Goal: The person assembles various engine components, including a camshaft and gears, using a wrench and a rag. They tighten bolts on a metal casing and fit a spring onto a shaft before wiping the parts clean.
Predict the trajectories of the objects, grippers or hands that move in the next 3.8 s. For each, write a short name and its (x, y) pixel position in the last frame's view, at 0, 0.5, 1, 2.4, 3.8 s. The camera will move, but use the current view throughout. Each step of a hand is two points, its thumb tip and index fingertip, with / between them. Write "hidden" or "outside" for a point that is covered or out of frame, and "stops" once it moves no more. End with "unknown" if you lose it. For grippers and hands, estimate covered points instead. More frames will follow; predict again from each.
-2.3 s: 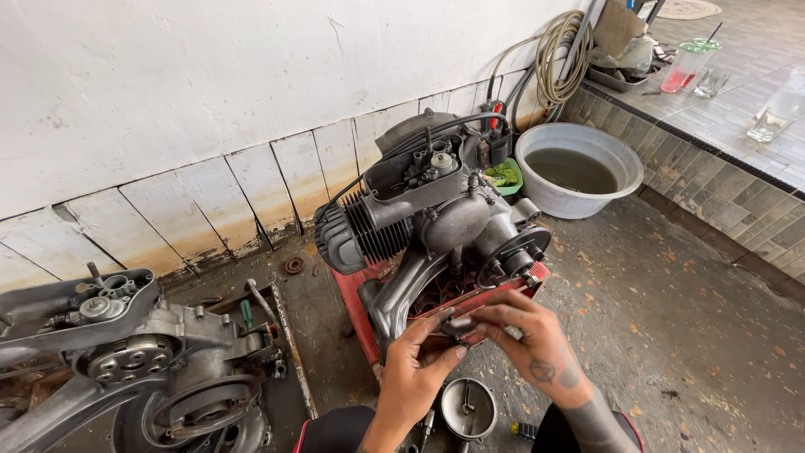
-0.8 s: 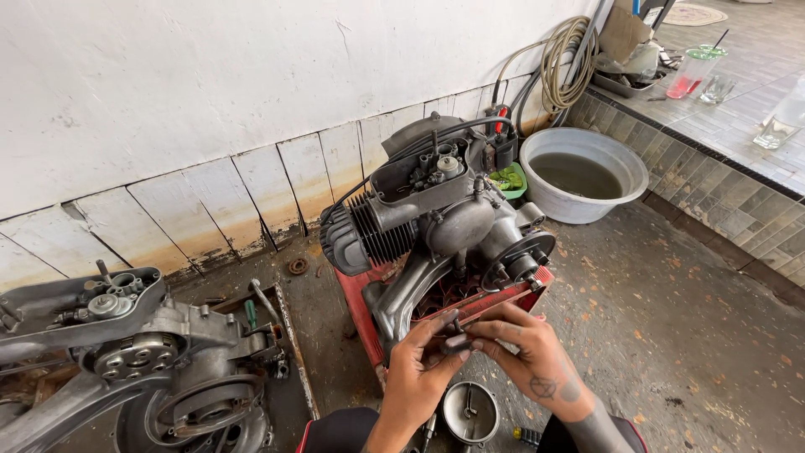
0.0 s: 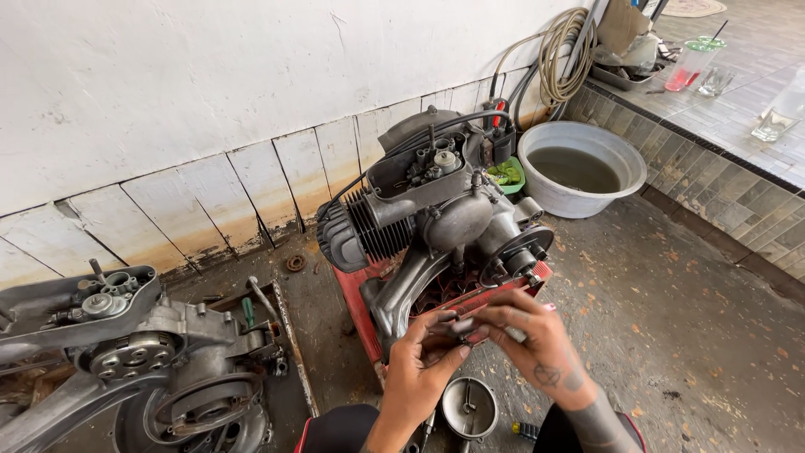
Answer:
right hand: (480, 334)/(474, 319) (484, 330)/(477, 316) (478, 341)/(470, 324) (494, 322)/(490, 304) (484, 346)/(474, 327)

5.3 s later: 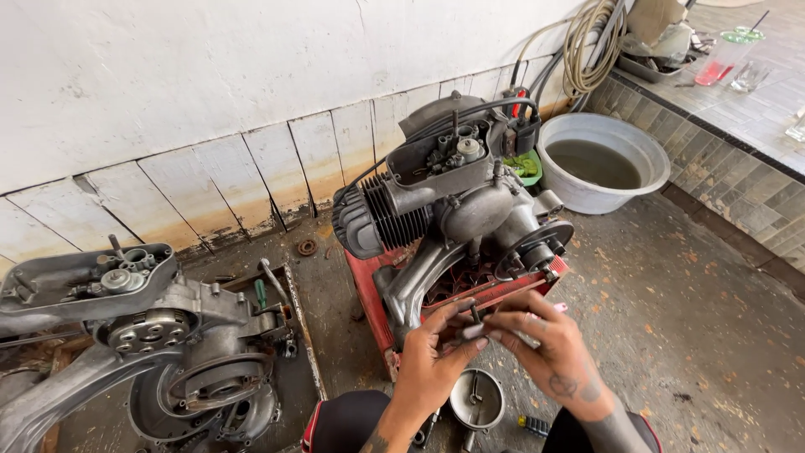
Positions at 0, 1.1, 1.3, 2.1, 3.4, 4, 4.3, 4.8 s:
pink toothbrush: (518, 321) (542, 326) (537, 338) (550, 325) (542, 326) (541, 323) stops
small metal plunger pin: (474, 316) (490, 330) stops
left hand: (481, 347)/(474, 306) (494, 357)/(490, 311) (495, 356)/(491, 311) (495, 353)/(484, 310) (488, 334)/(491, 317) (483, 331)/(487, 317) (481, 327)/(487, 317) (480, 324)/(488, 318)
right hand: (494, 339)/(485, 324) (521, 333)/(513, 315) (512, 349)/(499, 330) (523, 328)/(518, 311) (520, 339)/(516, 315) (523, 337)/(522, 314) (526, 333)/(522, 310) (522, 330)/(526, 312)

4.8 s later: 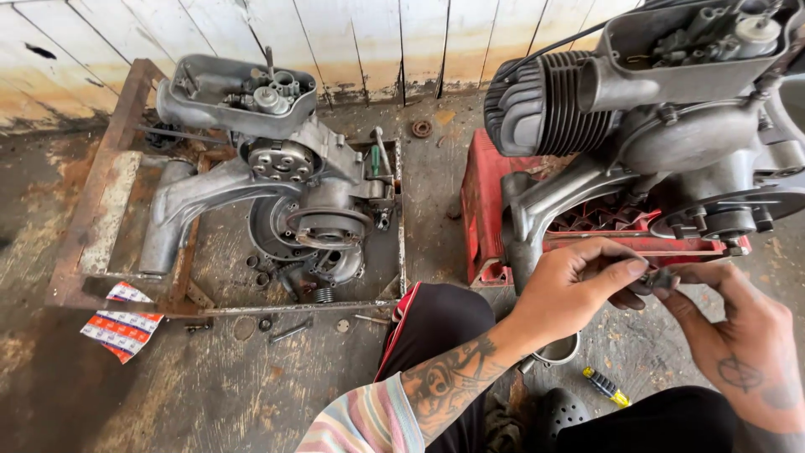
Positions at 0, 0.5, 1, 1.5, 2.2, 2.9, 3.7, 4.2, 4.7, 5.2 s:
pink toothbrush: (694, 293) (701, 288) (681, 286) (698, 328) outside outside (349, 380) (356, 348) (361, 351) (347, 336)
small metal plunger pin: (643, 282) (647, 278) (646, 282) (658, 298) (589, 377) (246, 316) (354, 384) hidden hidden hidden
left hand: (634, 271)/(641, 268) (636, 272)/(645, 265) (636, 280)/(643, 269) (648, 302)/(658, 282) (579, 389)/(591, 364) (247, 328)/(262, 301) (355, 390)/(360, 383) (370, 371)/(371, 360) (377, 366)/(374, 356) (375, 363)/(376, 361)
right hand: (669, 296)/(687, 277) (678, 288)/(703, 272) (673, 286)/(695, 276) (685, 317)/(714, 298) (636, 375)/(644, 352) (557, 408)/(545, 380) (411, 416)/(406, 407) (407, 380)/(406, 364) (414, 384)/(410, 366) (399, 376)/(397, 362)

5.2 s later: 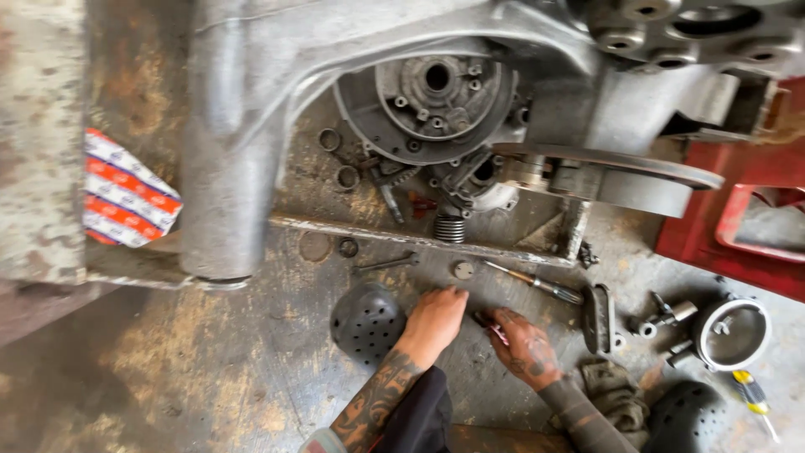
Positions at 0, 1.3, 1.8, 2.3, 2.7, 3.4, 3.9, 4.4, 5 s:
pink toothbrush: (499, 335) (553, 384) stops
small metal plunger pin: hidden (482, 295) (541, 267) (526, 259) (530, 262) (566, 254) (698, 152) (739, 74) (746, 65)
small metal spring: hidden (594, 267) (545, 267) (536, 263) (543, 267) (558, 256) (697, 166) (734, 93) (740, 80)
left hand: (455, 307)/(456, 303) (495, 305)/(492, 291) (543, 277)/(549, 266) (525, 274)/(524, 249) (522, 263)/(514, 243) (560, 286)/(552, 228) (566, 251)/(570, 201) (558, 211)/(568, 167) (557, 211)/(564, 166)
right hand: (491, 334)/(488, 314) (594, 270)/(597, 262) (541, 285)/(554, 264) (529, 287)/(541, 268) (536, 287)/(547, 249) (560, 274)/(566, 250) (692, 186)/(708, 169) (718, 113)/(734, 105) (726, 100)/(729, 106)

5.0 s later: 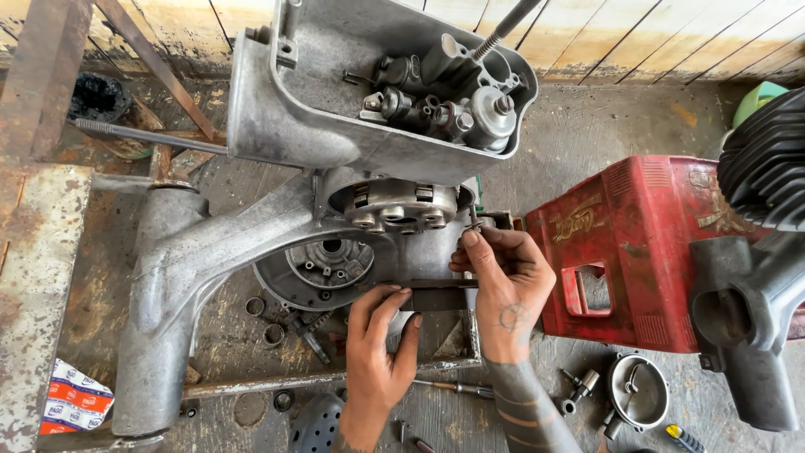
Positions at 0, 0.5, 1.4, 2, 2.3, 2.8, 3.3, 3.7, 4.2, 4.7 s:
small metal plunger pin: (474, 220) (474, 218) (407, 225) (371, 190) (372, 196) stops
small metal spring: (475, 228) (476, 227) (408, 237) (374, 201) stops
left hand: (418, 323)/(406, 293) (418, 322)/(407, 290) (371, 277)/(358, 245) (364, 225)/(362, 192) (366, 221)/(364, 187) (358, 219)/(375, 194) (363, 234)/(373, 200) (368, 224)/(370, 198) (361, 227)/(372, 199) (366, 223)/(371, 198)
right hand: (471, 240)/(479, 241) (484, 235)/(475, 238) (418, 251)/(412, 255) (385, 215)/(372, 227) (389, 213)/(371, 226) (381, 208)/(370, 225) (396, 214)/(374, 229) (393, 208)/(374, 222) (387, 210)/(372, 231) (397, 217)/(372, 229)

